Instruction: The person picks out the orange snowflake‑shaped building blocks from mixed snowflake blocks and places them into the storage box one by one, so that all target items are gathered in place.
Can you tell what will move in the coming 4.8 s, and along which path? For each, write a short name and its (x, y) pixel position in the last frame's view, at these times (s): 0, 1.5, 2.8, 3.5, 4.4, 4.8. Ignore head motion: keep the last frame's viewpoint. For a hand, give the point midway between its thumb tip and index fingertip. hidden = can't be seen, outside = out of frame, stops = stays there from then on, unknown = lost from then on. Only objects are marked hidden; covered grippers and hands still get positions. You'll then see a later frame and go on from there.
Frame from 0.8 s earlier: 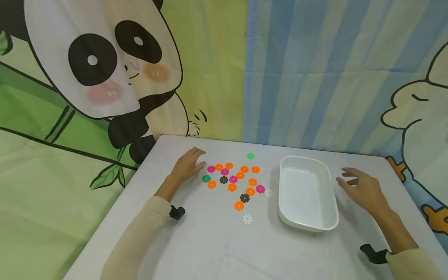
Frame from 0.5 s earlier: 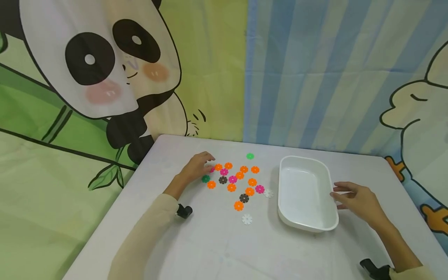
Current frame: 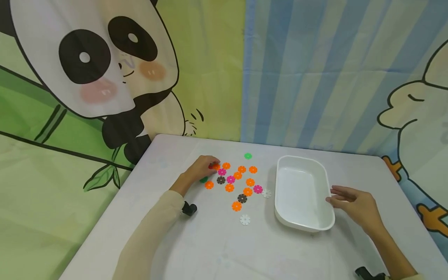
orange snowflake block: (216, 166) (246, 151) (306, 172) (305, 177) stops
left hand: (217, 168) (246, 152) (308, 173) (305, 178) (304, 178) (301, 169)

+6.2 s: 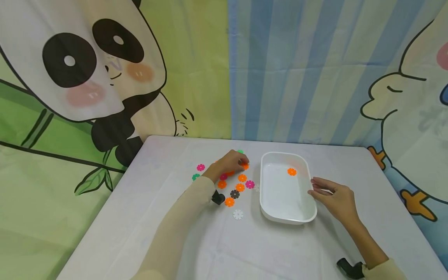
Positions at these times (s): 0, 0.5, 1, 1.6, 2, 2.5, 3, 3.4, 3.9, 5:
orange snowflake block: (246, 166) (246, 160) (262, 152) (285, 165) (291, 176) (293, 179) stops
left hand: (245, 167) (246, 160) (263, 152) (287, 167) (293, 177) (294, 181) (294, 180) (291, 171) (253, 159) (237, 165)

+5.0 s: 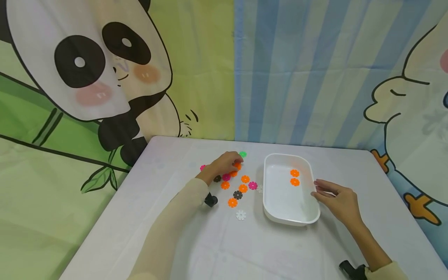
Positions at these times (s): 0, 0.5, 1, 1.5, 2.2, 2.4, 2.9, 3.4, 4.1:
orange snowflake block: (238, 166) (239, 166) (241, 164) (262, 161) (294, 178) (299, 184) (297, 190) stops
left hand: (240, 166) (239, 167) (242, 164) (262, 162) (295, 179) (299, 184) (298, 192) (297, 193) (296, 185)

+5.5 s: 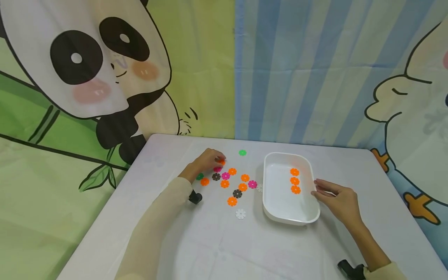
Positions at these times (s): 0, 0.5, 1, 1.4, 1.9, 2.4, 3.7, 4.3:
orange snowflake block: (222, 163) (221, 162) (220, 162) (219, 159) (223, 158) (234, 158) (298, 186) (296, 198)
left hand: (223, 164) (222, 162) (221, 161) (220, 161) (221, 156) (232, 155) (296, 182) (296, 194)

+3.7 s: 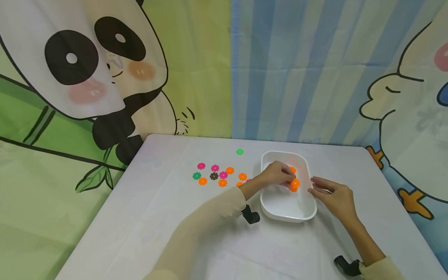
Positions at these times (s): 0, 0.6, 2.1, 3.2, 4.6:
orange snowflake block: (295, 184) (293, 195) stops
left hand: (293, 179) (293, 191) (293, 180) (276, 158) (243, 178)

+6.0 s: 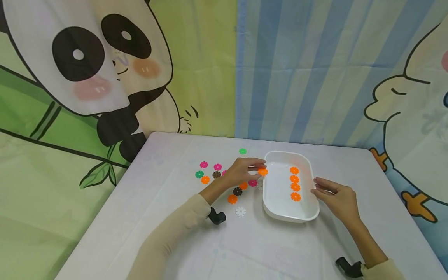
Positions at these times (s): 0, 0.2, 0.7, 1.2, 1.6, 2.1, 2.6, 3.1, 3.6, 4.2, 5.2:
orange snowflake block: (262, 172) (272, 177) (294, 193) (301, 203) (298, 209) (298, 209) (298, 206) stops
left hand: (262, 170) (271, 175) (294, 192) (303, 203) (299, 208) (302, 209) (302, 205) (301, 201) (289, 179) (243, 168) (233, 167)

